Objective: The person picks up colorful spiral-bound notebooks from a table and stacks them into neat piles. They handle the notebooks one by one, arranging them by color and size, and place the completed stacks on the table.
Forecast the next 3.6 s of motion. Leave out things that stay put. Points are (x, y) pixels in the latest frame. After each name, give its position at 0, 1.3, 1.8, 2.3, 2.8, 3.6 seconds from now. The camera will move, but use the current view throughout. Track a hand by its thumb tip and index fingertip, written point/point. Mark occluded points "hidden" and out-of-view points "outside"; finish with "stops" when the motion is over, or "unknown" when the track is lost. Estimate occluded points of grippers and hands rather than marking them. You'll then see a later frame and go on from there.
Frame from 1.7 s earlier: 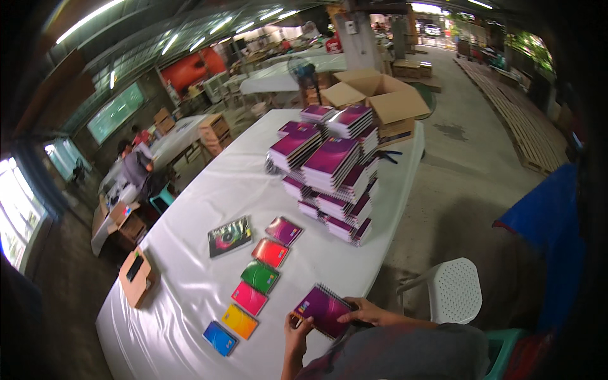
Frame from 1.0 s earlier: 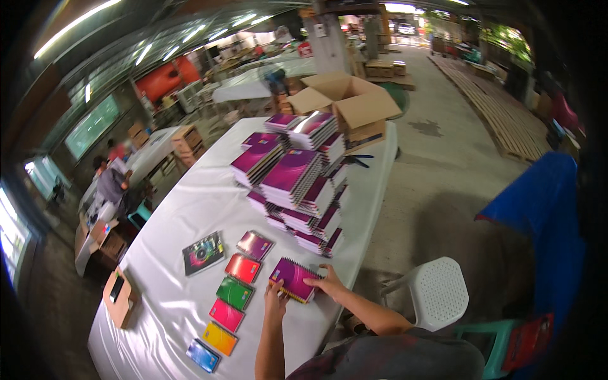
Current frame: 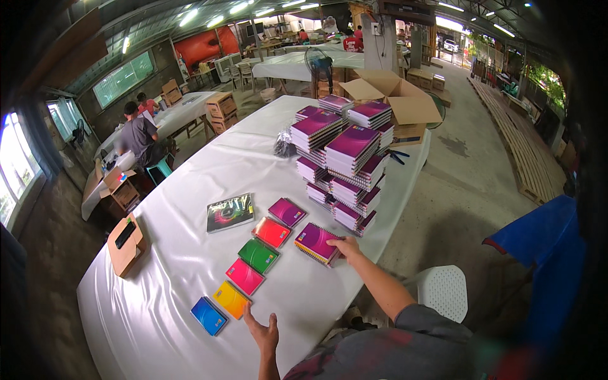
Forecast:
blue spiral notebook: (209, 315) (212, 315) (220, 327) (218, 320) (230, 336) (221, 340)
blue spiral notebook: hidden (220, 310) (220, 310) (216, 314) (245, 329) hidden
yellow spiral notebook: (232, 299) (232, 299) (232, 299) (232, 299) (233, 298) (233, 330)
left hand: (273, 317)/(248, 305) (216, 320)/(199, 322) (222, 330)/(203, 330) (222, 325)/(196, 327) (234, 340)/(215, 338) (234, 338)/(217, 338)
right hand: (328, 242)/(332, 242) (348, 270)/(356, 259) (258, 302)/(252, 294) (220, 317)/(208, 299) (246, 304)/(238, 273) (247, 290)/(249, 268)

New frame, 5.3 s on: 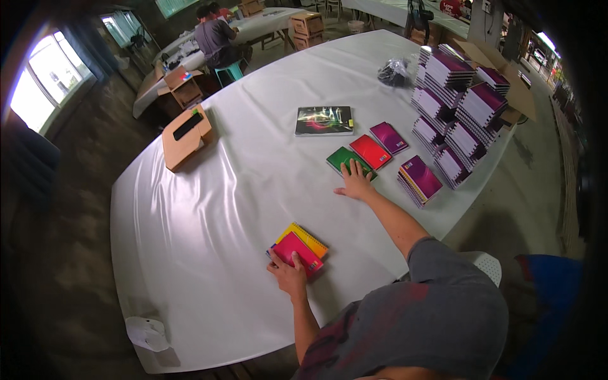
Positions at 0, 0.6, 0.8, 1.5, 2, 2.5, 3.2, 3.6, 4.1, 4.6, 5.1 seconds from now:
yellow spiral notebook: (308, 240) (310, 236) (309, 235) (314, 233) (317, 233) (315, 233) (317, 231) (312, 231) (310, 228) stops
pink spiral notebook: (297, 256) (298, 251) (280, 253) (281, 248) hidden hidden hidden hidden hidden hidden hidden
green spiral notebook: (350, 164) (297, 215) (300, 251) (302, 245) (306, 234) (304, 236) hidden hidden hidden hidden hidden
green spiral notebook: (357, 168) (357, 168) (357, 168) (328, 178) (299, 249) (296, 249) (304, 228) (299, 232) (292, 264) (303, 226) (301, 228)
red spiral notebook: (371, 152) (371, 152) (371, 152) (371, 152) (371, 152) (320, 188) (303, 250) (299, 253) (300, 250) (312, 245) (313, 246)
red spiral notebook: hidden hidden hidden hidden hidden (374, 152) (373, 153) (334, 198) (309, 241) (292, 250) (291, 251)
pair of purple spiral notebooks: (389, 138) (389, 138) (389, 138) (389, 138) (389, 138) (389, 138) (389, 138) (389, 138) (389, 138) (391, 135) (337, 154)
left hand: (294, 254)/(271, 251) (280, 249)/(271, 246) (287, 250)/(268, 248) (287, 246)/(269, 247) (294, 249)/(267, 247) (292, 248)/(268, 248) (304, 250)/(267, 247) (303, 252)/(264, 251) (271, 255)/(272, 251) (301, 248)/(267, 253) (297, 250)/(269, 257)
right hand: (333, 192)/(339, 165) (317, 209)/(303, 210) (326, 216)/(314, 216) (338, 180)/(326, 176) (338, 181)/(333, 169) (334, 189)/(324, 185) (363, 166)/(369, 151) (336, 204)/(341, 174) (311, 232)/(294, 233) (377, 135)/(391, 123) (336, 153)/(335, 139)

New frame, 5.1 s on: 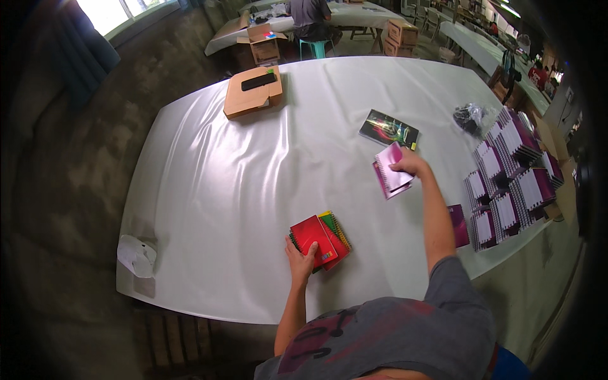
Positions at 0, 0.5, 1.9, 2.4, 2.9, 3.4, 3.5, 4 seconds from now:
red spiral notebook: (313, 240) (296, 239) hidden hidden hidden hidden hidden hidden
pair of purple spiral notebooks: (393, 170) (319, 238) (345, 262) (375, 263) (459, 240) (463, 211) (459, 210) (451, 222)
left hand: (317, 241)/(287, 237) (309, 238)/(297, 232) (358, 270)/(336, 248) (376, 276)/(357, 241) (430, 248)/(427, 237) (439, 206)/(434, 209) (436, 206)/(431, 209) (438, 216)/(431, 219)
right hand: (391, 169)/(395, 155) (323, 225)/(338, 209) (345, 272)/(360, 237) (363, 275)/(380, 250) (441, 249)/(446, 240) (464, 236)/(457, 227) (462, 249)/(458, 236) (459, 271)/(454, 259)

